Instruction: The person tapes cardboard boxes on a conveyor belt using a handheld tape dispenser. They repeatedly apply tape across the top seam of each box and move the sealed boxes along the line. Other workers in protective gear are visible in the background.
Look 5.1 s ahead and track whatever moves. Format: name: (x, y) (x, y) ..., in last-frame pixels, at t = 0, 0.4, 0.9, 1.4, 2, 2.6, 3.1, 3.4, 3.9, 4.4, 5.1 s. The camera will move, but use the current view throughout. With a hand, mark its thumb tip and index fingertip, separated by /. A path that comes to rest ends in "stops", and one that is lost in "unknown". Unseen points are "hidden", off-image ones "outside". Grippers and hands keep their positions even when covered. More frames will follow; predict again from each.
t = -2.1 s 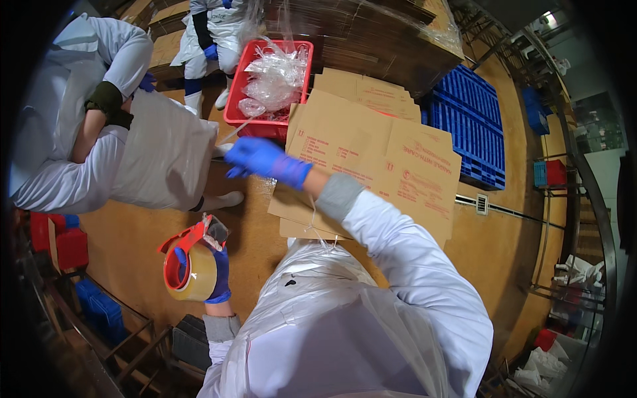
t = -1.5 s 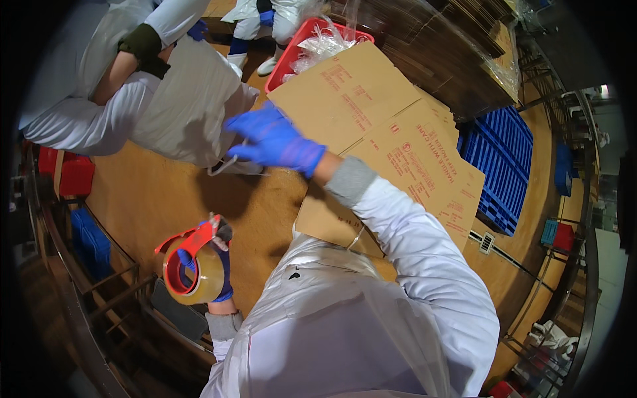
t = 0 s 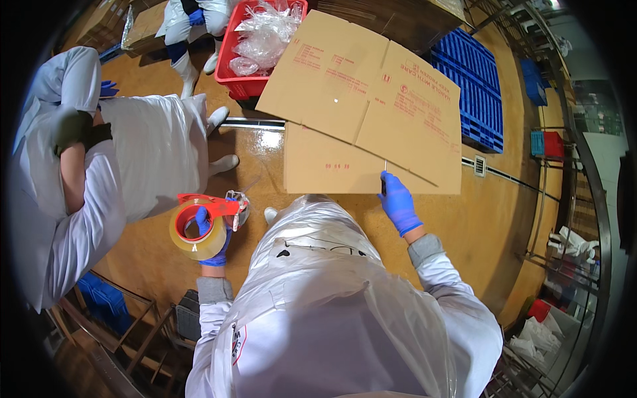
red tape dispenser with clear tape roll: (201, 225) (192, 239) (195, 224) (145, 264) (145, 369) (199, 297) (199, 288) (202, 283) (194, 279) (277, 204) (180, 277)
white plastic strapping band: (237, 208) (225, 224) (238, 222) (187, 245) (109, 225) (212, 75) (280, 26) hidden hidden hidden hidden
flattened cardboard box with red print: (368, 98) (368, 98) (368, 98) (368, 98) (368, 98) (368, 98) (368, 98) (368, 98) (365, 140) (370, 161) (519, 106)
left hand: (198, 211)/(215, 199) (205, 221)/(205, 209) (197, 200)/(210, 200) (145, 251)/(156, 256) (160, 288)/(167, 280) (193, 288)/(196, 275) (189, 282)/(198, 261) (190, 274)/(198, 251) (190, 268)/(202, 244) (281, 189)/(281, 165) (175, 270)/(173, 244)
right hand: (378, 194)/(383, 176) (392, 188)/(394, 187) (242, 263)/(240, 258) (203, 274)/(181, 255) (101, 222)/(105, 237) outside (291, 29)/(294, 18) (284, 4)/outside (337, 150)/(349, 124) (364, 213)/(371, 181) (477, 222)/(496, 207)

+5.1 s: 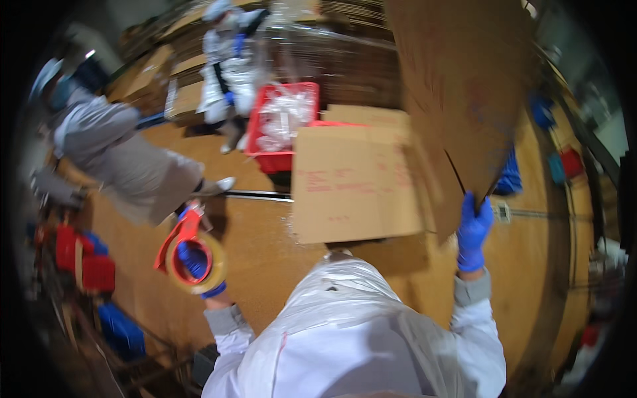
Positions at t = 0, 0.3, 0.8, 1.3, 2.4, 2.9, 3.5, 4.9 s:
red tape dispenser with clear tape roll: (192, 255) (217, 257) (234, 261) (317, 199) (203, 198) (252, 230) (327, 208) (327, 177)
flattened cardboard box with red print: (463, 95) (404, 165) (382, 138) (375, 116) (375, 116) (375, 116) (375, 116) hidden
flattened cardboard box with red print: (355, 184) (355, 184) (355, 184) (376, 181) (357, 129) (372, 183) (376, 186) (381, 114)
flattened cardboard box with red print: hidden hidden hidden hidden (334, 187) hidden hidden (372, 183)
left hand: (190, 244)/(196, 228) (215, 250)/(223, 236) (232, 251)/(239, 237) (328, 185)/(325, 165) (194, 184)/(208, 158) (253, 211)/(262, 198) (334, 188)/(342, 188) (333, 158)/(339, 156)
right hand: (454, 198)/(463, 174) (410, 212)/(406, 201) (401, 159)/(385, 154) (362, 240)/(360, 203) (386, 188)/(385, 151) (393, 250)/(392, 256) (362, 241)/(359, 208) (351, 245)/(354, 206)

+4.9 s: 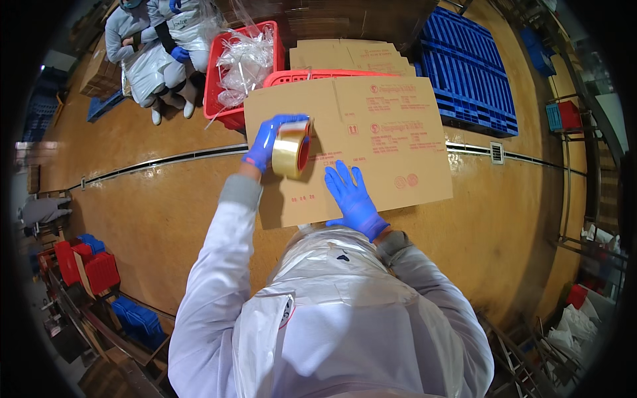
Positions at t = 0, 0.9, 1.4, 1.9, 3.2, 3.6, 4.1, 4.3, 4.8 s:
red tape dispenser with clear tape roll: (292, 148) (127, 236) (279, 170) (299, 216) (298, 219) (262, 188) (175, 211) (242, 200) (295, 182)
flattened cardboard box with red print: (348, 147) (482, 96) (360, 152) (360, 148) (350, 59) stops
flattened cardboard box with red print: hidden (306, 164) hidden hidden (350, 146) (351, 142) (389, 116) (356, 148) (356, 148)
left hand: (295, 124)/(304, 118) (111, 220)/(112, 189) (284, 151)/(285, 131) (307, 189)/(315, 181) (303, 188)/(311, 183) (266, 180)/(265, 164) (163, 194)/(173, 162) (239, 181)/(251, 158) (301, 153)/(313, 150)
right hand: (329, 222)/(329, 176) (466, 183)/(466, 156) (344, 228)/(347, 188) (338, 216)/(336, 178) (334, 214)/(327, 179) (326, 203)/(326, 165) (434, 196)/(421, 188) (368, 239)/(373, 215) (340, 211)/(335, 178)

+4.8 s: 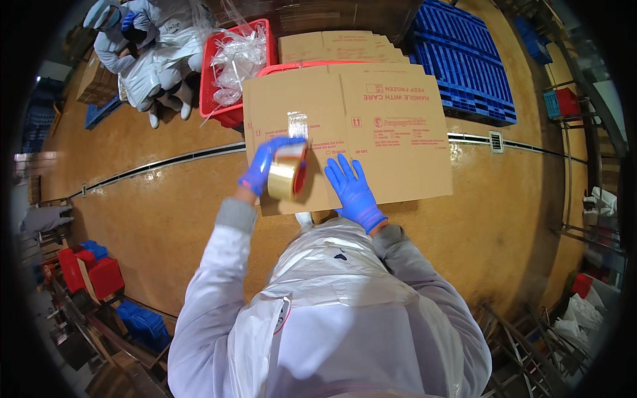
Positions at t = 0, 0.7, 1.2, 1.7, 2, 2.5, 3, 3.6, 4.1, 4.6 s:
red tape dispenser with clear tape roll: (288, 173) (217, 175) (281, 134) (274, 158) (223, 187) (151, 230) (257, 173) (269, 175) (209, 180) (258, 165)
flattened cardboard box with red print: (348, 136) (344, 92) (334, 45) (334, 45) (334, 45) (334, 45) (334, 45) (334, 45) hidden hidden
flattened cardboard box with red print: hidden (341, 171) (341, 137) (342, 136) (345, 129) (425, 61) (332, 152) (335, 148) (322, 85) (320, 39)
flattened cardboard box with red print: hidden hidden hidden hidden hidden (276, 76) (276, 76) (276, 76) (276, 76) (348, 141)
left hand: (292, 144)/(304, 140) (222, 155)/(228, 138) (283, 114)/(290, 103) (292, 168)/(288, 151) (242, 178)/(233, 166) (135, 217)/(138, 187) (262, 153)/(260, 137) (280, 175)/(278, 171) (237, 167)/(224, 154) (264, 144)/(261, 128)
right hand: (337, 202)/(329, 167) (327, 158)/(323, 109) (331, 206)/(325, 165) (328, 207)/(326, 164) (331, 199)/(326, 160) (464, 151)/(457, 136) (338, 221)/(326, 187) (332, 214)/(319, 179) (320, 154)/(321, 104) (348, 201)/(336, 176)

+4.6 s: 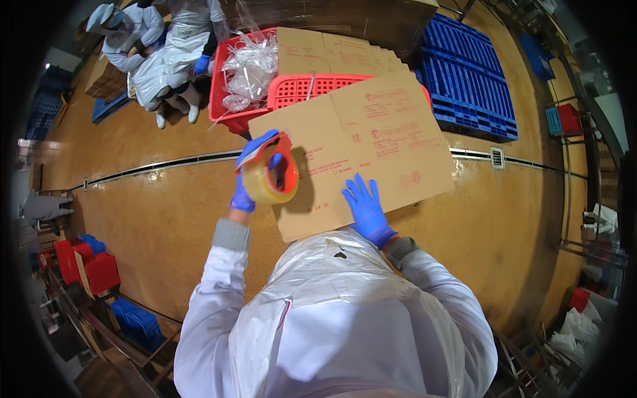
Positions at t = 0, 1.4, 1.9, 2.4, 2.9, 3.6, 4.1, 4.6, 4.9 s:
red tape dispenser with clear tape roll: (269, 173) (298, 174) (150, 221) (232, 200) (302, 165) (304, 193) (283, 179) (306, 161) (306, 160)
flattened cardboard box with red print: (356, 154) (350, 146) (333, 105) (352, 149) (352, 145) (353, 143) (353, 134) (341, 51) (341, 51)
flattened cardboard box with red print: hidden hidden (317, 183) hidden hidden hidden hidden (349, 109) (356, 118)
left hand: (276, 153)/(273, 137) (290, 167)/(293, 159) (134, 204)/(145, 171) (234, 177)/(240, 158) (304, 140)/(313, 139) (309, 164)/(319, 163) (286, 171)/(291, 161) (300, 156)/(279, 150) (214, 86)/(160, 58)
right hand: (352, 213)/(342, 188) (326, 211)/(329, 173) (365, 171)/(373, 141) (373, 214)/(373, 193) (347, 209)/(339, 177) (346, 210)/(339, 176) (344, 197)/(337, 156) (344, 184)/(354, 132) (348, 190)/(360, 146)

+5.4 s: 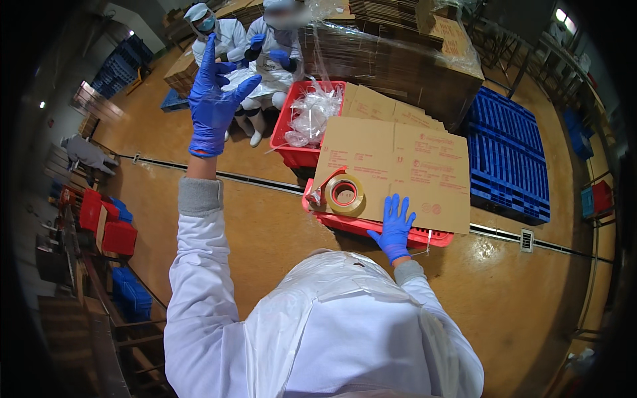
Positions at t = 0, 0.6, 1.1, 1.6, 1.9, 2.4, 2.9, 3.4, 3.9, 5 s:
left hand: (258, 79)/(215, 39) (215, 73)/(191, 41) (149, 85)/(161, 58) (162, 100)/(140, 98) (133, 127)/(165, 130) (337, 178)/(323, 176) (337, 172)/(325, 163) (189, 143)/(192, 129) (91, 284)/(85, 285) (184, 147)/(190, 132)

